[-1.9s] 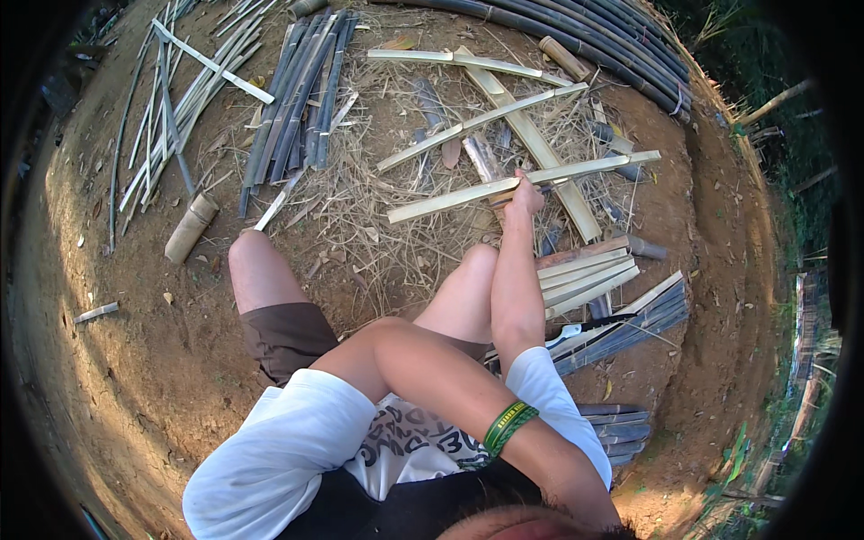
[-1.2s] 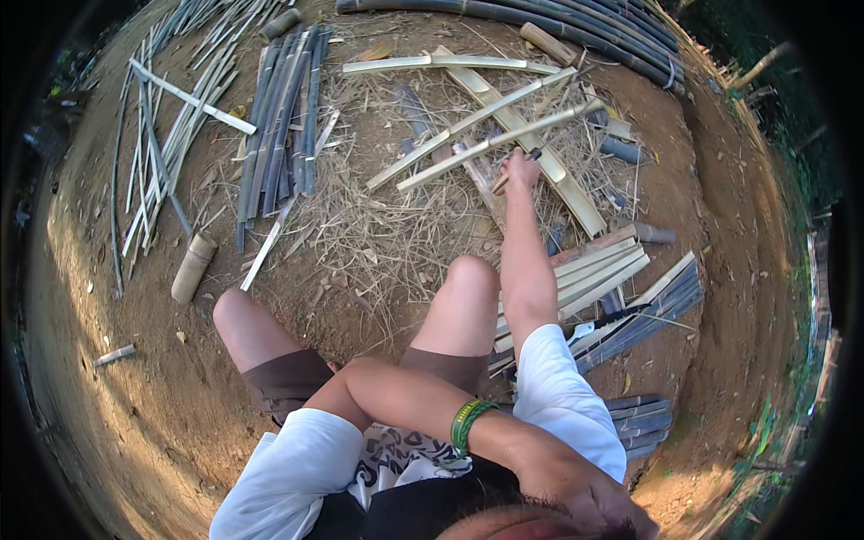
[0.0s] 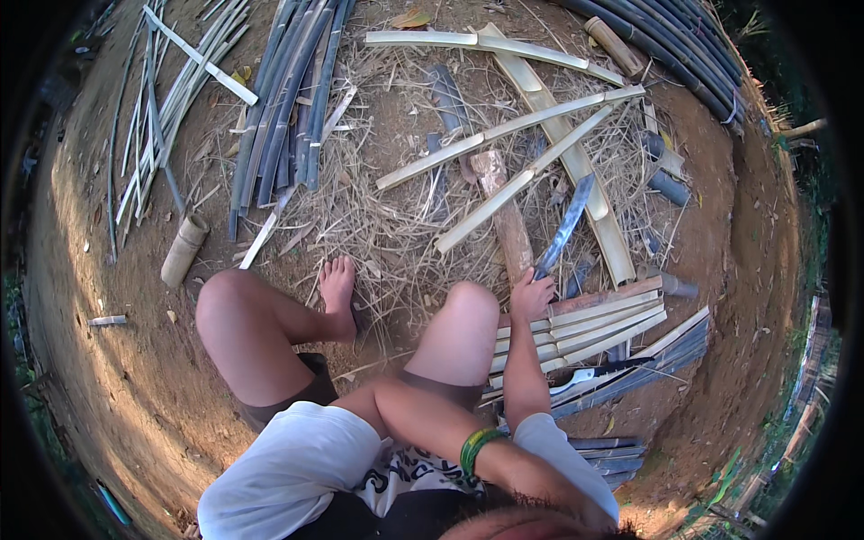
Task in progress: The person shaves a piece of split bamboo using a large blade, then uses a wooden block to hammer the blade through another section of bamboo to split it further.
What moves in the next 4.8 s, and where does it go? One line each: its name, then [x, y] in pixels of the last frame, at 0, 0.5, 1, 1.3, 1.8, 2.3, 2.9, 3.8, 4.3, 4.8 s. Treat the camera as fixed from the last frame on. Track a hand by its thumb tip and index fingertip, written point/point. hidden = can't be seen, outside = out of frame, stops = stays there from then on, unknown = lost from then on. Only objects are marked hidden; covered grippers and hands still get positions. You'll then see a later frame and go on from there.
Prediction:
machete with wooden handle: [563, 232] [562, 236] [561, 240] [559, 237] [558, 232] [555, 222] [605, 216] [328, 430] [282, 389] [252, 355]
wide split bamboo slat: [497, 43] [497, 43] [496, 45] [498, 47] [483, 18] outside [64, 385] [302, 274] [290, 296] [273, 296]
left hand: [581, 491]/[619, 482] [383, 37]/[394, 59] [382, 43]/[380, 49] [382, 35]/[387, 49] [360, 2]/[351, 5] unknown
right hand: [531, 270]/[545, 282] [530, 276]/[541, 288] [530, 279]/[541, 291] [527, 282]/[539, 292] [528, 279]/[540, 290] [527, 265]/[539, 273] [560, 279]/[546, 291] [346, 511]/[341, 474] [342, 497]/[340, 470] [331, 479]/[334, 462]

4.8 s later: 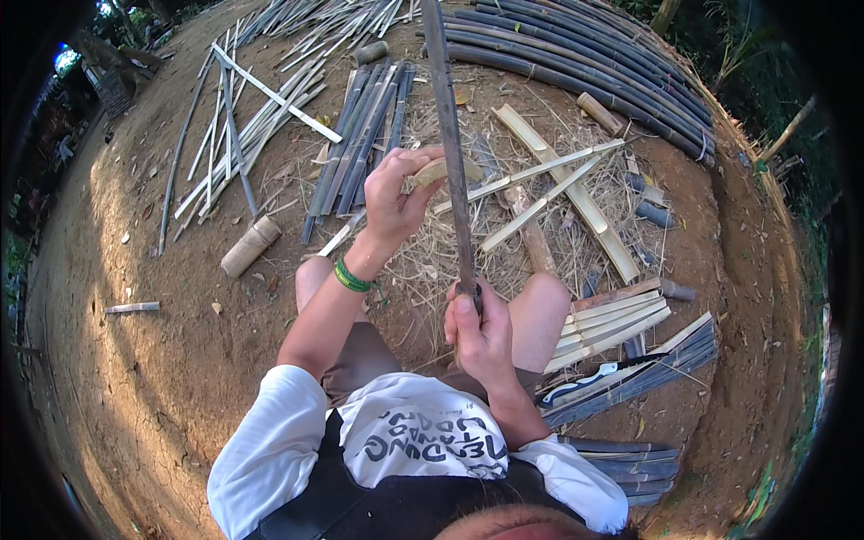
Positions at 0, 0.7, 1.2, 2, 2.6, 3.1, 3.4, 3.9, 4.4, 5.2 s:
machete with wooden handle: [452, 155] [475, 154] [466, 149] [462, 158] [451, 161] [462, 158] [473, 148] [477, 136] [488, 109] [492, 85]
wide split bamboo slat: [435, 171] [457, 164] [456, 162] [458, 157] [448, 149] [458, 146] [467, 139] [471, 127] [484, 111] [488, 91]
left hand: [444, 174]/[429, 162] [452, 173]/[451, 156] [457, 174]/[458, 155] [382, 243]/[360, 187] [352, 85]/[378, 26] [568, 47]/outside [580, 47]/outside [615, 59]/outside unknown
right hand: [454, 295]/[449, 300] [469, 291]/[457, 296] [467, 290]/[457, 297] [459, 280]/[462, 292] [455, 275]/[458, 288] [461, 272]/[466, 280] [469, 261]/[473, 276] [482, 247]/[485, 262] [497, 225]/[502, 246] [510, 202]/[508, 232]

